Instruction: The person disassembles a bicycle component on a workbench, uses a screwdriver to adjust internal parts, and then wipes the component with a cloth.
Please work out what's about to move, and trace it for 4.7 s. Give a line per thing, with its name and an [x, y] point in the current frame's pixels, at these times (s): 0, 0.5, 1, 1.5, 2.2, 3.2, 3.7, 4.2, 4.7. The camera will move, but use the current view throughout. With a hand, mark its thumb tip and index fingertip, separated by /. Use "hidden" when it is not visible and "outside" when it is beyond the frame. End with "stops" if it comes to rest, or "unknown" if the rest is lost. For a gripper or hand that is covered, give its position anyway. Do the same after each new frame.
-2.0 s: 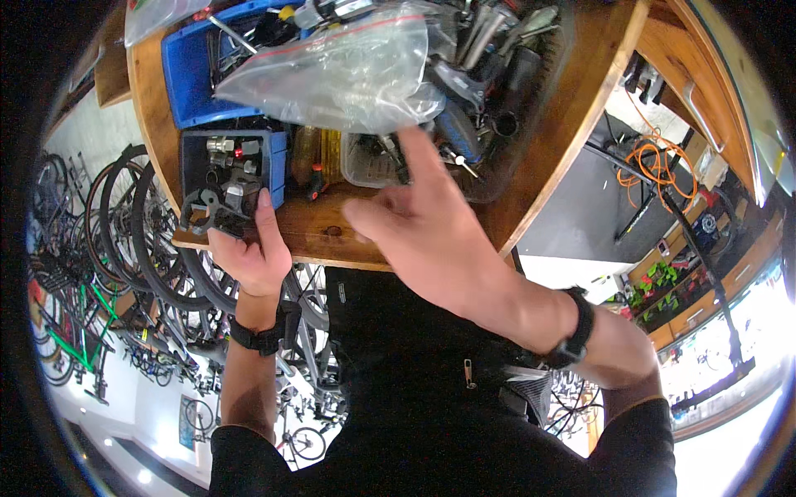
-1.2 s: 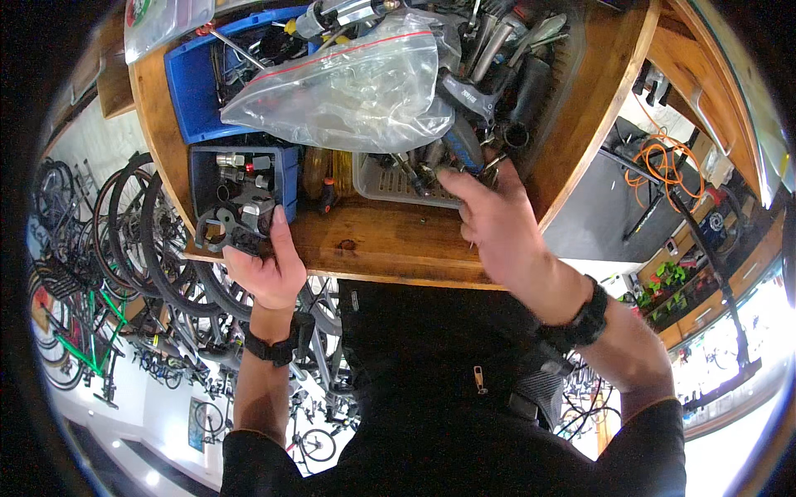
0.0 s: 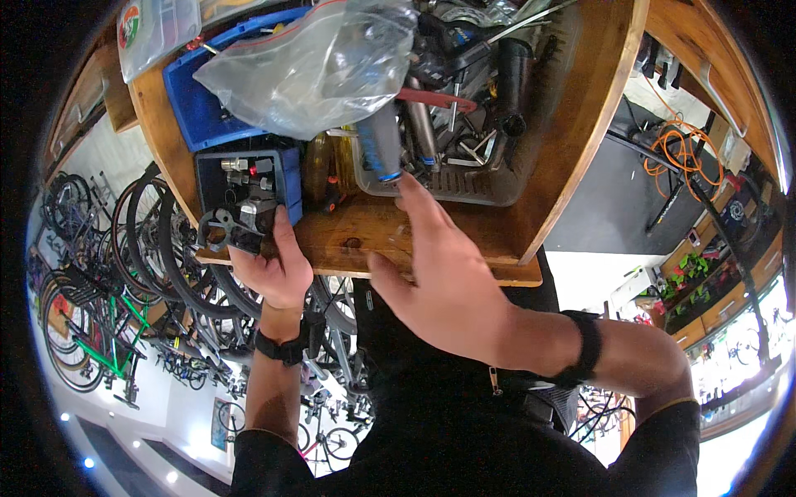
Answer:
small flat wrench in clear packet: hidden hidden hidden hidden [481, 77] [478, 172] [487, 167] [487, 168] [465, 198]
black metal tube: [514, 87] [514, 87] [508, 67] hidden hidden hidden hidden hidden hidden
small hex key: hidden [428, 219] [509, 162] hidden hidden [544, 217] [554, 197] [552, 198] hidden
right hand: [380, 252]/[416, 172] [408, 243]/[428, 176] [473, 170]/[501, 130] [446, 184]/[475, 148] [470, 93]/[507, 52] [483, 225]/[487, 204] [491, 215]/[518, 195] [489, 216]/[515, 196] [473, 235]/[497, 209]

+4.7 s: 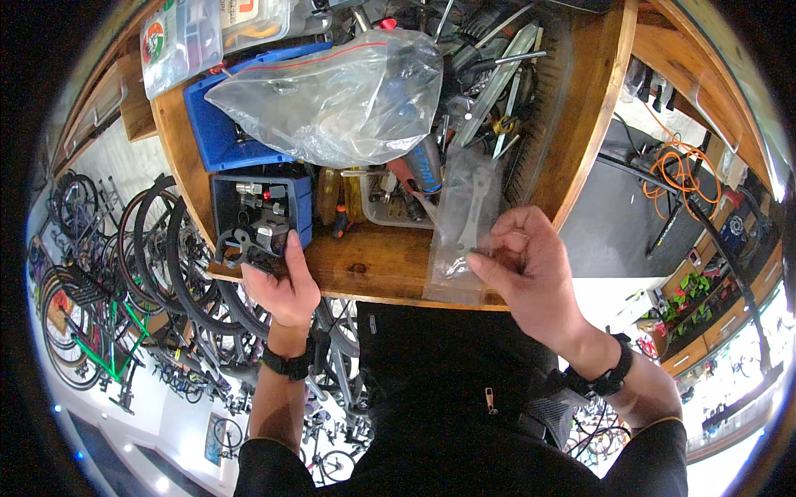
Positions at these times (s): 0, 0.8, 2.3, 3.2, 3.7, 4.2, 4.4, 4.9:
black and silver brake lever body: [255, 244] [253, 245] [266, 244] [221, 244] hidden hidden hidden hidden
small flat wrench in clear packet: [465, 226] [438, 212] stops
left hand: [290, 238]/[267, 222] [286, 238]/[264, 226] [296, 240]/[282, 244] [263, 256]/[247, 236] unknown
right hand: [473, 261]/[495, 237] [452, 136]/[484, 105] [463, 158]/[488, 132] [665, 325]/[673, 302] [687, 341]/[693, 327] [657, 351]/[662, 344] [652, 349]/[656, 343] [655, 366]/[653, 364]

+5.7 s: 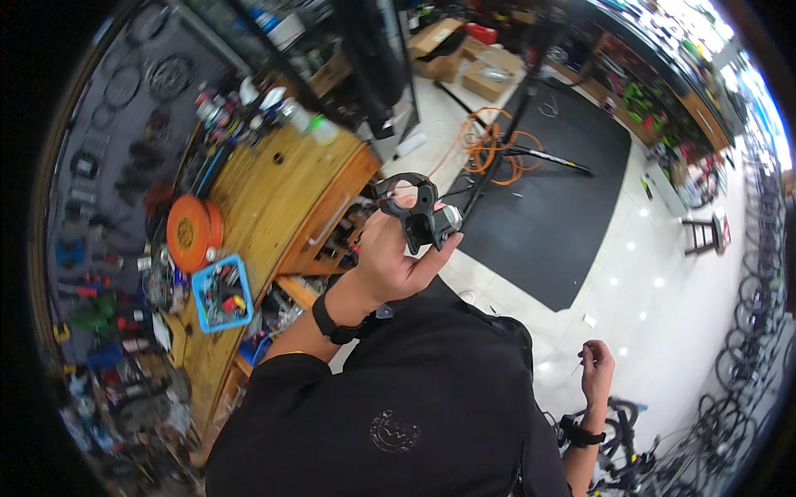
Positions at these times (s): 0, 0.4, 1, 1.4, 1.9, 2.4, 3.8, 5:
black and silver brake lever body: [420, 216] [601, 208] [676, 182] [673, 123] [655, 65] [644, 19] outside [636, 1]
white wiping cloth: hidden hidden [642, 29] [642, 29] [642, 29] [642, 29] outside outside
left hand: [448, 239]/[440, 213] [602, 226]/[620, 205] [666, 182]/[677, 177] [676, 134]/[676, 126] [660, 74]/[658, 69] [649, 27]/[647, 24] [637, 2]/[636, 0] [636, 3]/outside
right hand: [585, 348]/[583, 347] [598, 350]/[597, 349] [669, 291]/[668, 295] [702, 208]/[702, 210] [695, 124]/[693, 121] [669, 66]/[667, 65] [646, 1]/outside [647, 8]/[647, 6]

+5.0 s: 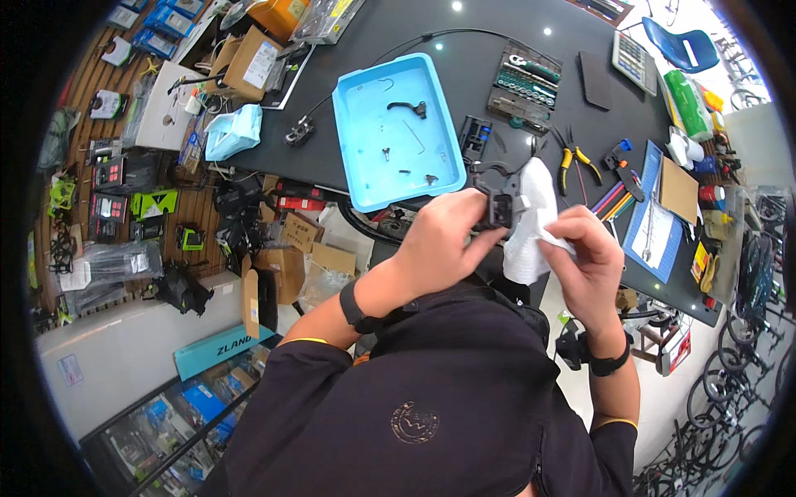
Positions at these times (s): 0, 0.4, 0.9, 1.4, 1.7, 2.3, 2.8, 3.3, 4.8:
black and silver brake lever body: [500, 200] [364, 163] [364, 162] [340, 180] [324, 197] [332, 169] [357, 159] [356, 156] [379, 176]
white wiping cloth: [532, 224] [583, 253] [584, 223] [574, 228] [576, 229] [577, 236] [574, 243] [576, 246] [568, 215]
left hand: [493, 232]/[487, 212] [372, 189]/[371, 177] [375, 184]/[377, 164] [348, 210]/[359, 179] [342, 220]/[338, 193] [354, 183]/[350, 172] [375, 177]/[371, 167] [375, 167]/[371, 163] [390, 201]/[391, 175]
right hand: [546, 244]/[548, 235] [598, 259]/[601, 254] [597, 240]/[600, 231] [593, 239]/[595, 230] [594, 243]/[598, 237] [594, 244]/[601, 247] [589, 254]/[595, 255] [590, 256]/[596, 257] [580, 220]/[592, 200]

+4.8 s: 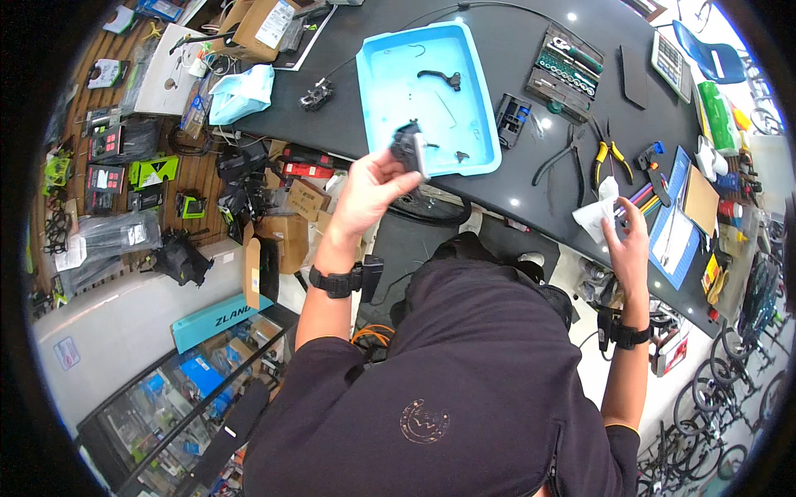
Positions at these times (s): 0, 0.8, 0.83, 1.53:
black and silver brake lever body: [409, 149] [580, 205] [580, 207] [622, 230]
white wiping cloth: [597, 211] [601, 188] stops
left hand: [419, 178]/[422, 149] [566, 244]/[565, 219] [561, 242]/[564, 216] [452, 159]/[456, 148]
right hand: [609, 219]/[622, 199] [584, 232]/[588, 219] [584, 235]/[588, 221] [620, 250]/[624, 240]

